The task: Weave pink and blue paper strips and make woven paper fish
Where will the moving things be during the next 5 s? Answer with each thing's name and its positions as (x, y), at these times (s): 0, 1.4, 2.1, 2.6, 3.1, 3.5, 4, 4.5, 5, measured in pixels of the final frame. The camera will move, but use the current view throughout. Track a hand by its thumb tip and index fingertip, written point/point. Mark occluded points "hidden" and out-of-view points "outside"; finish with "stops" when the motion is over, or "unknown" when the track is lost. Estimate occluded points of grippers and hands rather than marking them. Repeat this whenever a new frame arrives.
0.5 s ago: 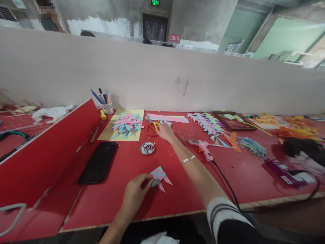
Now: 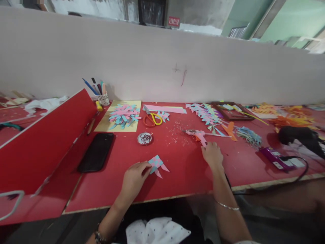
pink hot glue gun: (199, 136) (182, 144) (197, 140) (198, 139) (198, 137) (198, 137) (198, 137) (197, 140) (193, 140)
small stack of woven paper fish: (164, 117) (164, 117) (164, 117) (161, 115) (163, 116) (168, 114) (174, 118) stops
left hand: (149, 168)/(150, 169) (154, 169)/(157, 170) (153, 171)/(157, 171) (153, 171)/(158, 174) (153, 171)/(158, 174) (152, 172)/(158, 173) (154, 173)/(157, 174) (152, 169)/(154, 170) (155, 168)/(156, 170)
right hand: (203, 147)/(204, 147) (184, 153)/(188, 150) (199, 142)/(202, 141) (160, 115)/(162, 113) (160, 115)/(162, 113) (166, 112)/(168, 111) (182, 117)/(178, 117) (203, 150)/(201, 150) (198, 150)/(197, 149)

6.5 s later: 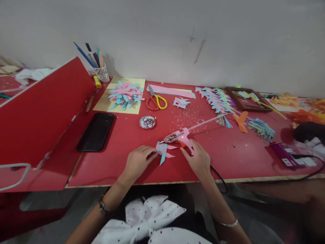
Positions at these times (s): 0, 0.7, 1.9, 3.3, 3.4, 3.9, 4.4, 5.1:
pink hot glue gun: (182, 136) (182, 135) (197, 132) stops
left hand: (156, 152)/(156, 154) (155, 153)/(157, 153) (154, 152)/(155, 152) (151, 152)/(154, 149) (150, 152)/(155, 149) (148, 153)/(153, 150) stops
right hand: (183, 147)/(187, 140) (183, 147)/(188, 140) (161, 158)/(167, 145) (162, 161)/(161, 150) stops

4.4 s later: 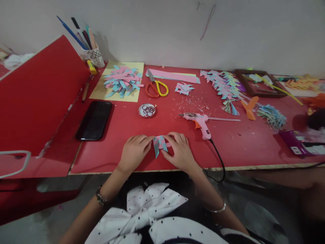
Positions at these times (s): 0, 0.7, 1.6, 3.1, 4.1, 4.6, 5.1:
left hand: (148, 141)/(153, 138) (148, 142)/(153, 140) (148, 142)/(154, 140) (148, 142)/(154, 140) (156, 145)/(152, 137) (154, 144)/(152, 137) (150, 141)/(152, 144)
right hand: (163, 150)/(162, 139) (163, 149)/(162, 139) (163, 150)/(162, 139) (163, 150)/(162, 139) (162, 150)/(163, 136) (163, 143)/(163, 144) (163, 134)/(162, 137)

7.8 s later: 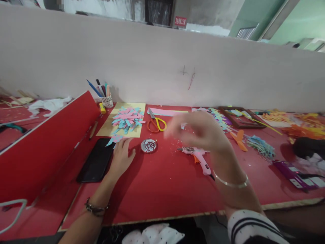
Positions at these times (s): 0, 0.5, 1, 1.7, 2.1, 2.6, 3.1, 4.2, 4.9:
pink hot glue gun: (199, 155) (199, 155) (199, 155) (199, 155) (197, 153) (209, 150) (209, 154) stops
woven paper fish with blue tails: hidden hidden hidden (153, 154) (161, 170) stops
left hand: (131, 148)/(133, 139) (137, 152)/(142, 145) (137, 150)/(141, 143) (156, 160)/(157, 162) (160, 170)/(153, 181) (147, 147)/(151, 146) (146, 146)/(147, 145) (149, 144)/(151, 146) (148, 140)/(150, 138)
right hand: (180, 108)/(176, 111) (175, 121)/(175, 119) (185, 112)/(183, 115) (157, 168)/(151, 156) (201, 162)/(206, 162) (210, 163)/(208, 161) (212, 164)/(210, 162) stops

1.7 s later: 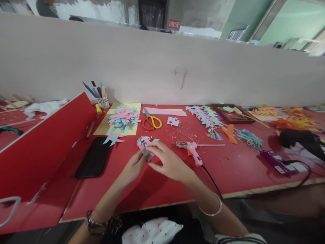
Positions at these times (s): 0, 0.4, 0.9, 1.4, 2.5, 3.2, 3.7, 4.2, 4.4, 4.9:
pink hot glue gun: (191, 148) (190, 147) (201, 143) (201, 147) (199, 147) stops
woven paper fish with blue tails: (147, 148) (157, 164) stops
left hand: (150, 153)/(152, 155) (155, 163)/(149, 174) (143, 144)/(146, 142) (142, 143)/(143, 142) (145, 141)/(147, 142) (143, 136)/(146, 135) (141, 137)/(142, 138) (141, 137)/(141, 140) (141, 138)/(140, 140) (139, 135)/(139, 139)
right hand: (151, 160)/(145, 150) (194, 155)/(199, 155) (202, 155)/(201, 154) (203, 156)/(202, 154) (202, 155)/(201, 156) stops

